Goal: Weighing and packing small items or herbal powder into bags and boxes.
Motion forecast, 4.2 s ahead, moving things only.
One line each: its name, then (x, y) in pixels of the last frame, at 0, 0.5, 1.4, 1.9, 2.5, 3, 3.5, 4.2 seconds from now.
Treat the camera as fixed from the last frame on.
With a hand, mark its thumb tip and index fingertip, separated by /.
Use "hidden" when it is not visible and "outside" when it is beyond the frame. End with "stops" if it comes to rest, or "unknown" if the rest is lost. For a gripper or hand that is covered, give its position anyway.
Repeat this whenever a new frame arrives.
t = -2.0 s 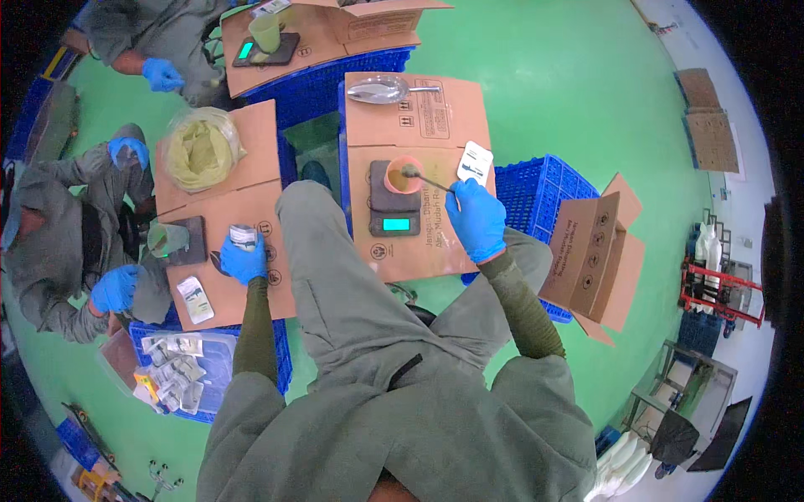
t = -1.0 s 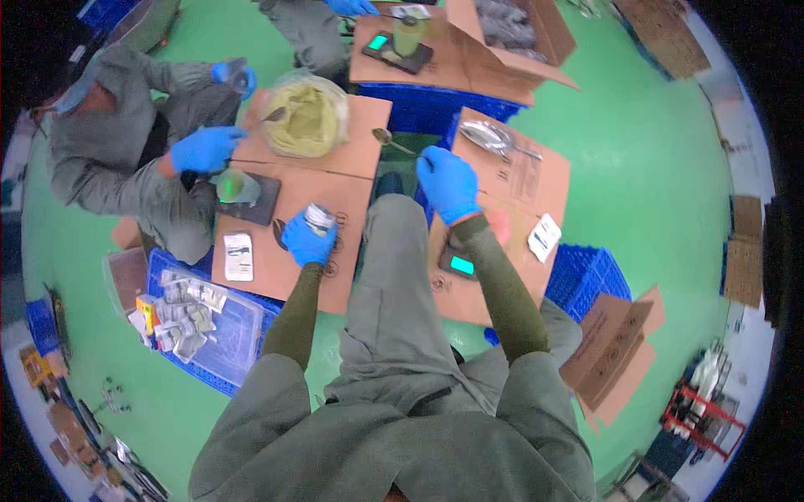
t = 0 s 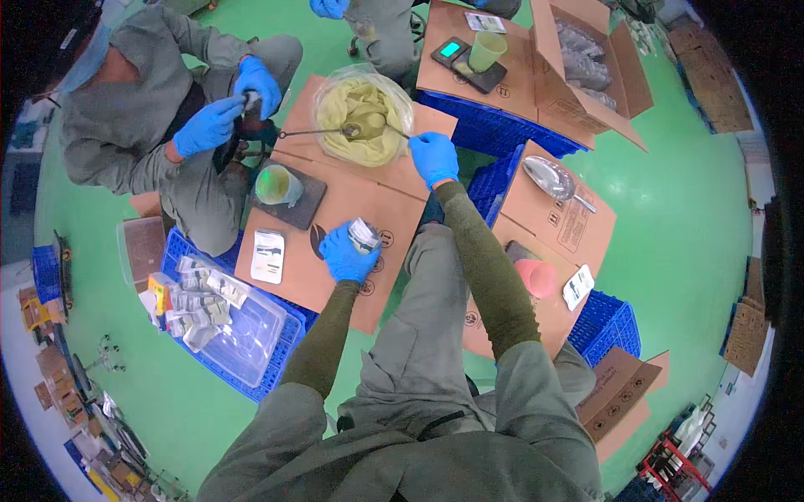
long metal spoon: (397, 131) (461, 153) (551, 297) (555, 303) (529, 238) (382, 119) (405, 119) (569, 283)
small white foil pouch: (363, 235) (365, 232) (350, 222) (350, 220) (359, 225) (366, 236) (365, 235) (355, 225)
left hand: (376, 243)/(355, 227) (377, 237)/(358, 228) (367, 226)/(342, 217) (367, 229)/(339, 215) (371, 229)/(353, 224) (376, 242)/(356, 227) (380, 245)/(354, 224) (370, 230)/(345, 217)
right hand: (412, 140)/(415, 144) (486, 181)/(478, 182) (551, 324)/(554, 321) (552, 328)/(555, 327) (538, 274)/(538, 273) (392, 126)/(394, 132) (425, 133)/(425, 138) (566, 321)/(562, 319)

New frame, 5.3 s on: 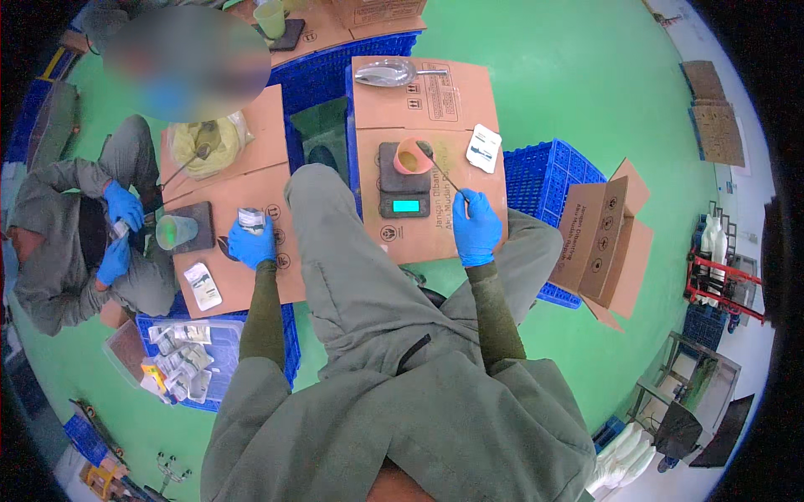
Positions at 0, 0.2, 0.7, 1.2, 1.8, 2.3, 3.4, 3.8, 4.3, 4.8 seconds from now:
long metal spoon: (443, 174) (447, 170) (314, 125) (227, 139) (251, 117) (454, 142) (449, 165) (445, 175) stops
small white foil pouch: (251, 221) (252, 219) (260, 220) (268, 223) (268, 224) (257, 221) stops
left hand: (267, 217)/(241, 220) (268, 216)/(242, 219) (275, 218)/(253, 220) (282, 221)/(253, 219) (277, 220)/(262, 223) (273, 216)/(247, 219) stops
right hand: (459, 197)/(462, 194) (463, 190)/(467, 189) (350, 136)/(355, 136) (242, 137)/(250, 136) (279, 117)/(280, 121) (483, 170)/(477, 171) (468, 192)/(469, 191) (462, 199)/(464, 197) stops

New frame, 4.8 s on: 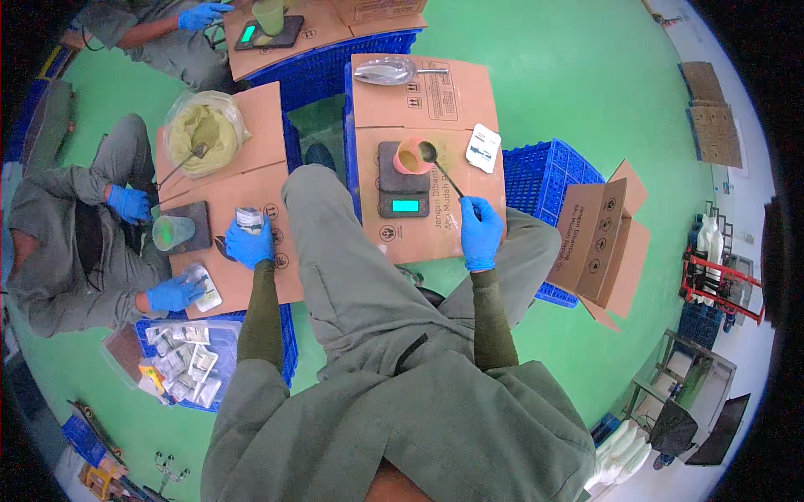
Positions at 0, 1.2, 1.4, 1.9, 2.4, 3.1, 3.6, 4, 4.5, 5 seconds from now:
long metal spoon: (446, 176) (240, 126) (420, 117) (460, 180) (455, 183) (455, 183) (455, 183) (455, 183) (457, 182) (458, 170)
small white foil pouch: (249, 221) (248, 227) (250, 220) (287, 214) (395, 261) (407, 264) (407, 258) (384, 212) (369, 191) (375, 193)
left hand: (265, 215)/(238, 220) (266, 216)/(255, 222) (264, 217)/(243, 217) (313, 220)/(280, 191) (396, 266)/(395, 235) (411, 277)/(414, 246) (414, 274)/(412, 241) (397, 229)/(385, 196) (388, 207)/(368, 176) (392, 205)/(372, 173)
right hand: (464, 201)/(463, 202) (274, 129)/(277, 127) (424, 140)/(419, 142) (461, 195)/(467, 192) (421, 270)/(422, 258) (410, 276)/(406, 248) (410, 267)/(411, 253) (436, 210)/(436, 193) (460, 192)/(468, 185) (464, 186)/(466, 188)

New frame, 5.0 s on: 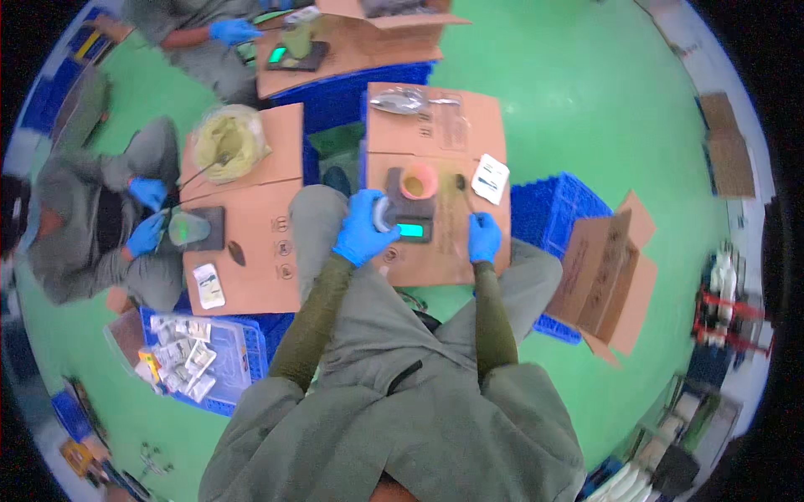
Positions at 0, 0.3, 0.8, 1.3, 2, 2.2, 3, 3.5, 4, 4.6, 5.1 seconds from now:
long metal spoon: (467, 201) (429, 106) (252, 136) (262, 138) (399, 135) (458, 178) (450, 196) (475, 205) (446, 197) (403, 140) (251, 128)
small white foil pouch: (382, 215) (395, 205) hidden hidden (385, 199) (379, 199) (375, 201) (376, 203) (378, 205) (396, 205) (401, 217)
left hand: (397, 228)/(380, 195) (407, 220)/(388, 189) (395, 217)/(395, 220) (413, 207)/(406, 199) (408, 211)/(384, 190) (400, 208)/(377, 188) (394, 214)/(372, 190) (396, 218)/(375, 191) (396, 219)/(375, 192) (411, 219)/(390, 192) (409, 206)/(391, 203)
right hand: (472, 216)/(474, 218) (447, 133)/(446, 131) (263, 135)/(264, 137) (269, 138)/(279, 136) (419, 148)/(422, 152) (467, 195)/(470, 195) (458, 215)/(462, 214) (479, 220)/(478, 221) (459, 215)/(462, 212) (429, 161)/(429, 153) (263, 122)/(268, 123)

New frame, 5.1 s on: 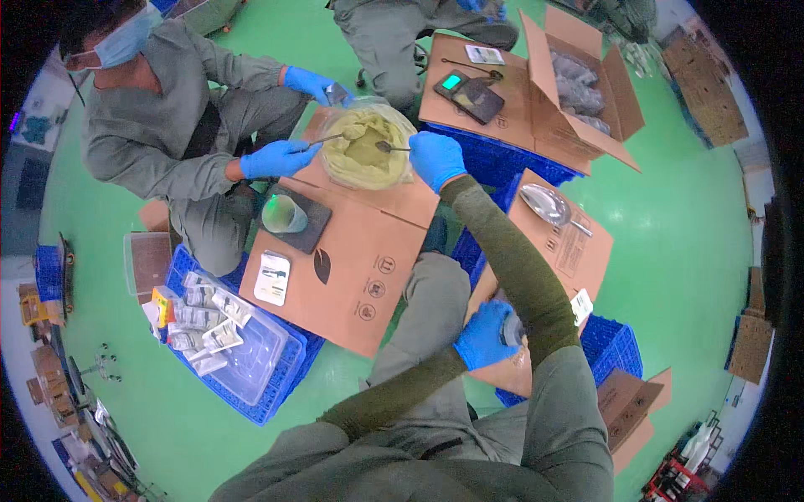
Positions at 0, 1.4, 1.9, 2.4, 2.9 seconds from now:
long metal spoon: (400, 148) (548, 321) (551, 324) (538, 323) (556, 347)
small white foil pouch: (511, 329) (487, 308) (486, 302) (484, 314) (489, 362)
left hand: (522, 322)/(509, 311) (497, 328)/(491, 298) (494, 322)/(491, 291) (488, 333)/(489, 302) (478, 375)/(490, 345)
right hand: (414, 148)/(417, 152) (551, 340)/(554, 340) (547, 342)/(552, 338) (535, 336)/(536, 335) (494, 371)/(500, 361)

